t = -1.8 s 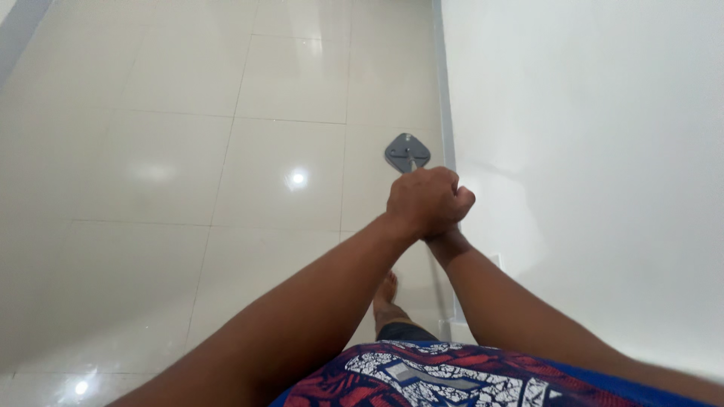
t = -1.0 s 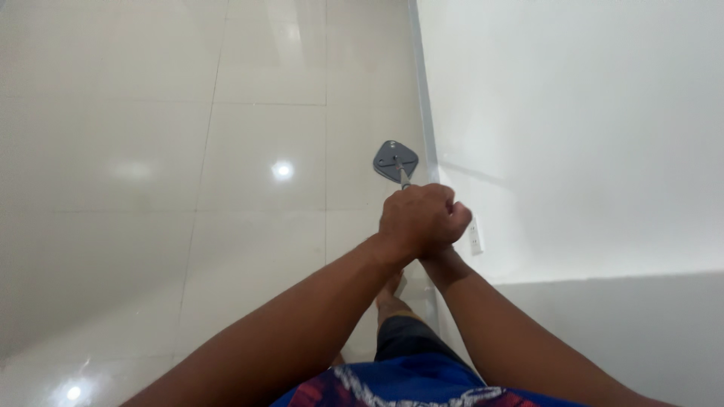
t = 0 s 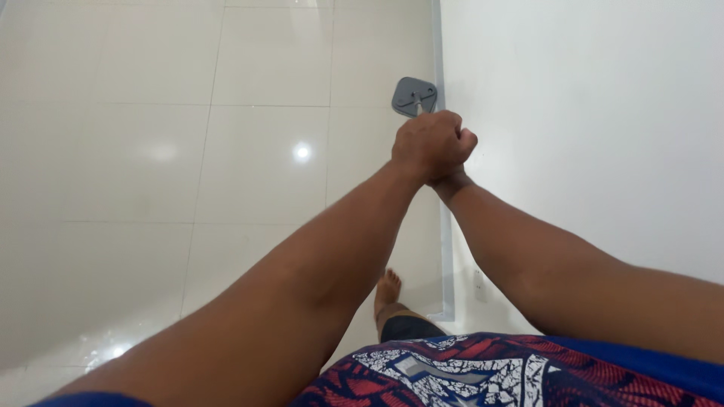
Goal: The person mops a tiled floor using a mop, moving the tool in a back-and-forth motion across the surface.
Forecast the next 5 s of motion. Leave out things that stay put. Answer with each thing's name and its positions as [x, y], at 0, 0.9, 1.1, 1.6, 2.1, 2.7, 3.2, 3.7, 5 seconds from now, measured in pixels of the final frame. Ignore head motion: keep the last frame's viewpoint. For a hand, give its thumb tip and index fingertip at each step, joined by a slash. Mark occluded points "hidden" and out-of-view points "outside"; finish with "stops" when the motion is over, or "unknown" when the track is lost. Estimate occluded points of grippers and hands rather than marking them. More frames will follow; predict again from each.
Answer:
left hand: [464, 133]/[452, 143] [479, 147]/[462, 159] [475, 149]/[459, 162] [457, 148]/[445, 160] [460, 143]/[450, 150] [475, 126]/[461, 138] [494, 119]/[477, 135] [475, 150]/[459, 161] [468, 115]/[451, 134]
right hand: [415, 140]/[400, 147] [443, 176]/[419, 178] [456, 173]/[431, 171] [412, 179]/[401, 187] [419, 151]/[406, 159] [427, 141]/[410, 148] [441, 134]/[420, 145] [417, 156]/[415, 157] [397, 157]/[394, 169]

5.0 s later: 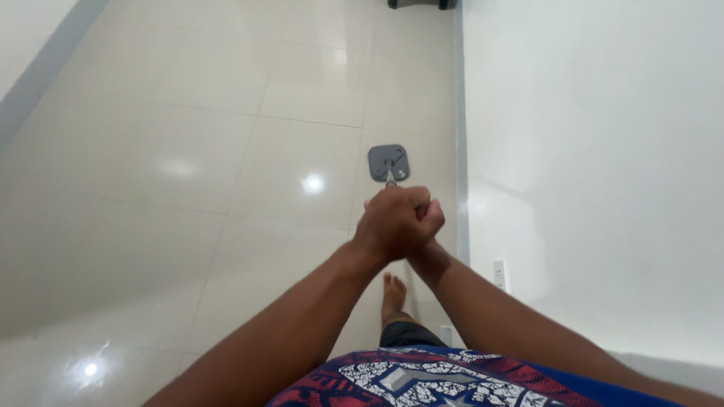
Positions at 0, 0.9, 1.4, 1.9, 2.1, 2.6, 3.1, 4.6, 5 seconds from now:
gray flat mop with long handle: [389, 167] [363, 193] [361, 171] [376, 159] [369, 163] [377, 167] [367, 150] [366, 148] [365, 135]
left hand: [435, 204]/[416, 224] [443, 189]/[426, 209] [427, 204]/[409, 219] [424, 209]/[409, 221] [425, 209]/[409, 221] [427, 211]/[409, 223] [430, 211]/[413, 221] [426, 180]/[409, 205] [432, 173]/[414, 201]
right hand: [371, 219]/[368, 231] [411, 201]/[393, 207] [389, 202]/[374, 203] [387, 207]/[377, 200] [390, 210]/[380, 205] [386, 206]/[377, 202] [374, 212]/[375, 210] [364, 201]/[364, 204] [371, 181]/[368, 189]

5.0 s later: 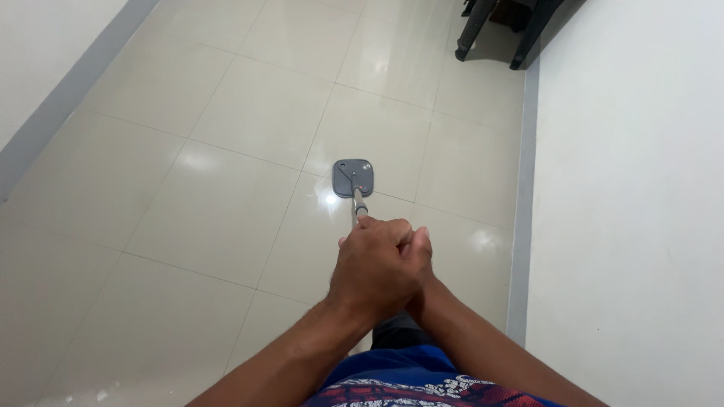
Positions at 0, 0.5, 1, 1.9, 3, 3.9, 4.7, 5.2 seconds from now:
gray flat mop with long handle: [355, 183] [346, 183] [338, 194] [376, 193] [403, 171] [412, 183] [417, 188] [419, 196]
left hand: [422, 235]/[402, 263] [410, 244]/[390, 258] [406, 268]/[386, 279] [406, 251]/[381, 267] [405, 267]/[383, 270] [445, 261]/[421, 281] [459, 253]/[434, 265] [450, 285]/[421, 293]
right hand: [361, 230]/[357, 237] [365, 235]/[360, 244] [362, 230]/[361, 237] [355, 252]/[360, 256] [382, 290]/[378, 289] [381, 288]/[386, 284] [389, 279]/[391, 276] [367, 311]/[375, 304]

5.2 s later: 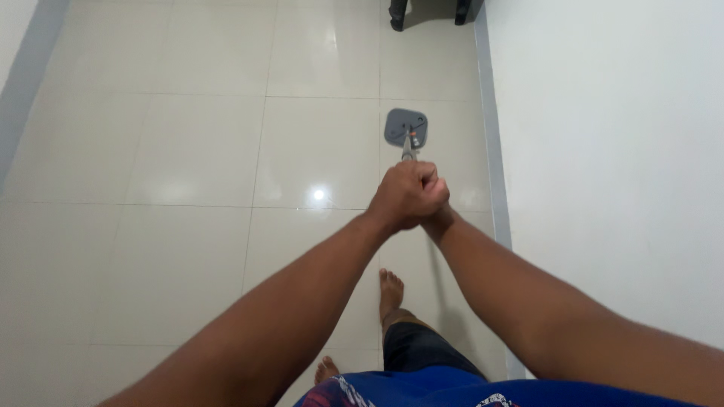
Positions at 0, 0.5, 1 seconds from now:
gray flat mop with long handle: [407, 132] [413, 119] [420, 122]
left hand: [441, 183]/[419, 194] [444, 165]/[428, 177] [443, 170]/[426, 181]
right hand: [377, 251]/[383, 248] [377, 263]/[380, 265] [403, 199]/[387, 207]

